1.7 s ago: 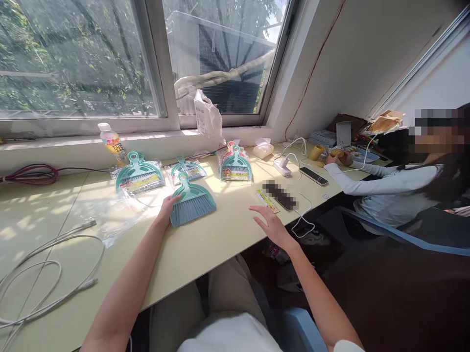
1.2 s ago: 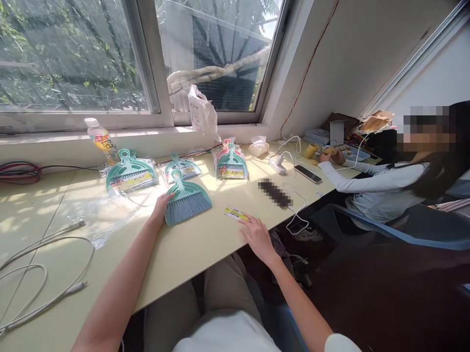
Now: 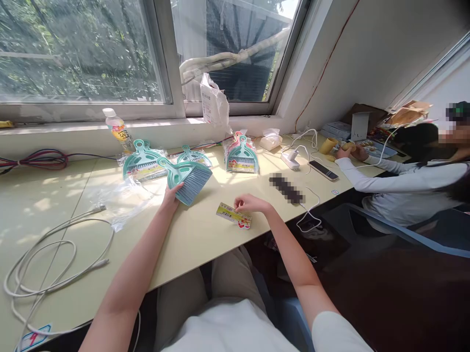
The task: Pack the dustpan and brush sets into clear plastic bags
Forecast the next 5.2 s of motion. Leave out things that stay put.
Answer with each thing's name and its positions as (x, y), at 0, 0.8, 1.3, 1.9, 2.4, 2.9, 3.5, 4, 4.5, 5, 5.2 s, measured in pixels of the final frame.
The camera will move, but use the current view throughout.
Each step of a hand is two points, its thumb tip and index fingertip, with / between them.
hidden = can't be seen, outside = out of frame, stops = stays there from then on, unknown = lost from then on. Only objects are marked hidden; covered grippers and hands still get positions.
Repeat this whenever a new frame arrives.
teal dustpan and brush set: (188, 180) (191, 172) (190, 173) (195, 176) (193, 177) (189, 181) (190, 187) (194, 176) (197, 174) stops
yellow paper label: (234, 216) (197, 180) (197, 179) (201, 183) (199, 182) (198, 185) (197, 188) (201, 181) (201, 180) stops
clear plastic bag: (123, 200) (123, 200) (123, 200) (123, 200) (121, 199) (137, 175) (157, 174) (171, 160) (188, 166) (193, 168) (192, 168)
left hand: (186, 182)/(181, 177) (193, 187)/(181, 174) (192, 186)/(180, 174) (194, 185)/(184, 172) (147, 195)/(140, 195) (150, 183)/(150, 179) (169, 185)/(171, 180) (165, 174)/(162, 170) (185, 180)/(191, 177) (195, 183)/(178, 173) (193, 184)/(179, 172)
right hand: (234, 211)/(237, 210) (202, 181)/(204, 186) (215, 178)/(211, 179) (200, 182)/(203, 181) (199, 183)/(202, 181) (198, 185)/(200, 183) (197, 188)/(199, 185) (200, 183)/(203, 182) stops

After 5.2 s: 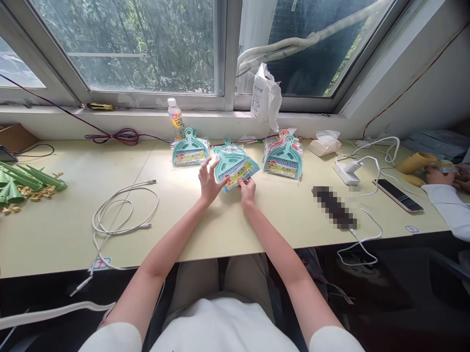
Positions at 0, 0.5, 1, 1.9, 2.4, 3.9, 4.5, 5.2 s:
teal dustpan and brush set: (236, 168) (225, 174) (216, 178) (219, 176) (230, 170) (219, 168) (228, 172) (234, 170)
yellow paper label: (239, 175) (233, 176) (228, 176) (234, 174) (241, 174) (221, 174) (228, 183) (233, 179)
clear plastic bag: (231, 161) (217, 172) (208, 178) (213, 176) (225, 169) (219, 171) (228, 174) (235, 171)
left hand: (228, 176)/(217, 162) (222, 182)/(228, 176) (221, 182)/(226, 171) (226, 181)/(232, 169) (229, 183)/(232, 184) (215, 176)/(214, 166) (221, 182)/(223, 177) (224, 192)/(220, 166)
right hand: (237, 177)/(240, 176) (228, 182)/(231, 181) (223, 184)/(226, 182) (227, 182)/(230, 181) (236, 179)/(237, 177) (245, 176)/(243, 170) (244, 174)/(242, 170) unknown

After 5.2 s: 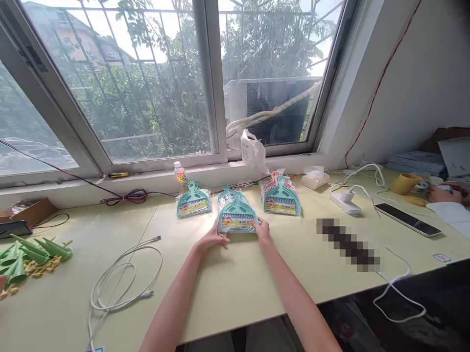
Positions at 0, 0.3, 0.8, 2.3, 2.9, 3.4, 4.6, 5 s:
teal dustpan and brush set: (237, 215) (236, 216) (235, 219) (279, 200) (283, 207) (280, 192) (275, 184) (275, 188)
yellow paper label: (237, 225) (236, 225) (235, 228) (279, 208) (276, 214) (274, 200) (271, 192) (272, 197)
clear plastic bag: (237, 217) (236, 218) (235, 221) (279, 201) (282, 208) (280, 194) (275, 186) (275, 190)
left hand: (230, 240)/(224, 213) (227, 226)/(219, 212) (225, 224)/(221, 216) (229, 227)/(232, 225) (230, 226)/(232, 225) (230, 223)/(232, 224) stops

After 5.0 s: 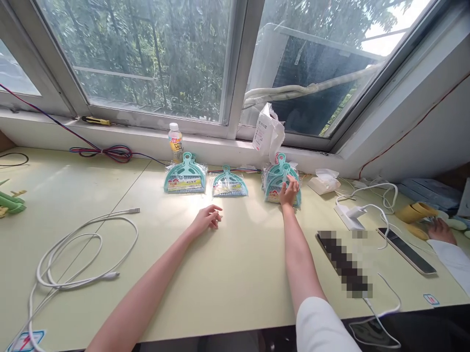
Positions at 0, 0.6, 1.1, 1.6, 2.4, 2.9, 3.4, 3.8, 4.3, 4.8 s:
teal dustpan and brush set: (282, 184) (289, 207) stops
yellow paper label: (275, 194) (289, 216) stops
clear plastic bag: (281, 186) (289, 209) stops
teal dustpan: (229, 184) (229, 184) (229, 184) (229, 184) (231, 187) (226, 211) (221, 200) (215, 198) (218, 200) (221, 200)
teal hand brush: (229, 185) (229, 185) (229, 185) (229, 185) (231, 188) (226, 212) (221, 201) (215, 199) (218, 201) (222, 201)
yellow paper label: (229, 189) (229, 189) (229, 189) (229, 189) (230, 194) (222, 218) (221, 209) (215, 206) (221, 208) (225, 210)
clear plastic bag: (229, 186) (229, 186) (229, 186) (229, 186) (231, 189) (226, 214) (221, 204) (214, 202) (218, 205) (221, 205)
left hand: (221, 212)/(222, 212) (220, 213)/(222, 212) (219, 213)/(221, 212) (219, 213)/(221, 212) (207, 206)/(211, 205) (207, 195)/(210, 196) unknown
right hand: (286, 182)/(286, 177) (308, 191)/(299, 185) (313, 194)/(301, 190) (313, 194)/(301, 190) (220, 202)/(221, 198) (225, 219)/(221, 220) (220, 225)/(216, 220) (228, 215)/(226, 217) (243, 211)/(252, 204) (236, 213)/(239, 212)

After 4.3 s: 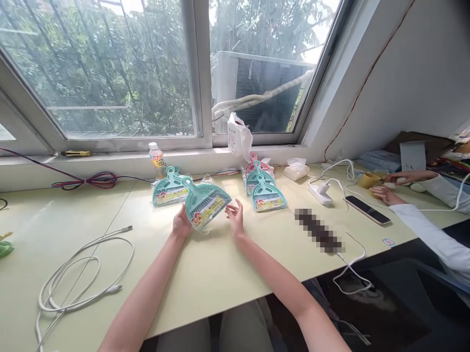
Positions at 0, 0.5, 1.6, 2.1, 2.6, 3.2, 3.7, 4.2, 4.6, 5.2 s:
teal dustpan: (205, 203) (207, 203) (225, 203) (218, 205) (209, 211) (186, 204) (189, 205) (189, 208) (194, 209) (181, 208)
teal hand brush: (206, 204) (208, 204) (226, 204) (219, 206) (209, 211) (190, 204) (192, 206) (192, 209) (196, 210) (210, 223)
yellow paper label: (209, 210) (212, 211) (230, 208) (223, 209) (211, 216) (225, 229) (229, 208) (221, 210) (229, 204) (230, 205)
clear plastic bag: (206, 207) (208, 207) (171, 194) (162, 194) (147, 209) stops
left hand: (185, 203)/(192, 198) (188, 204)/(194, 198) (170, 203)/(174, 198) (176, 203)/(182, 197) (194, 205)/(189, 196) (176, 208)/(173, 201) (177, 207)/(173, 202) (176, 206)/(174, 201) (182, 205)/(181, 199) (164, 204)/(167, 198)
right hand: (227, 207)/(234, 200) (221, 209)/(224, 209) (235, 206)/(238, 200) (230, 208)/(232, 202) (218, 216)/(221, 209) (226, 217)/(222, 200) (228, 220)/(218, 212) (236, 214)/(235, 213) (230, 205)/(233, 204) (201, 212)/(204, 211)

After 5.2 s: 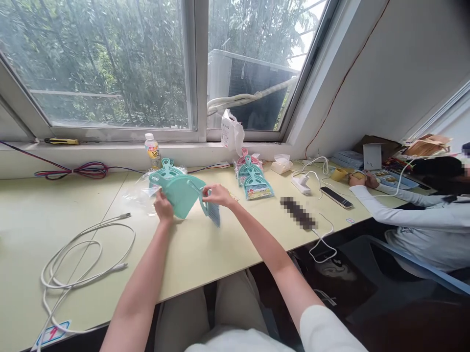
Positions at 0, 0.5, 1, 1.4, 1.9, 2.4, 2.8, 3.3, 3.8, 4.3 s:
teal dustpan: (181, 195) (204, 210) (209, 231) (213, 232) (219, 227) (218, 228) (220, 225) (213, 214) (197, 197) (196, 196)
teal hand brush: (210, 205) (244, 223) (249, 219) (216, 225) (218, 227) (218, 228) (221, 227) (212, 217) (199, 198) (198, 197)
yellow paper label: (225, 193) (227, 194) (227, 194) (227, 194) (227, 194) (227, 194) (227, 194) (227, 194) (222, 194) (223, 208)
left hand: (165, 191)/(166, 187) (193, 195)/(192, 201) (200, 206)/(195, 215) (201, 205)/(201, 212) (204, 200)/(201, 202) (212, 205)/(203, 204) (208, 205)/(199, 204) (209, 202)/(208, 201) (194, 199)/(192, 195) (194, 201)/(189, 194)
right hand: (201, 197)/(203, 197) (239, 212)/(244, 209) (241, 209)/(245, 209) (211, 213)/(215, 212) (212, 215)/(216, 214) (211, 215)/(215, 213) (211, 216)/(214, 213) (208, 201)/(209, 201) (220, 200)/(218, 199) (222, 207)/(224, 203)

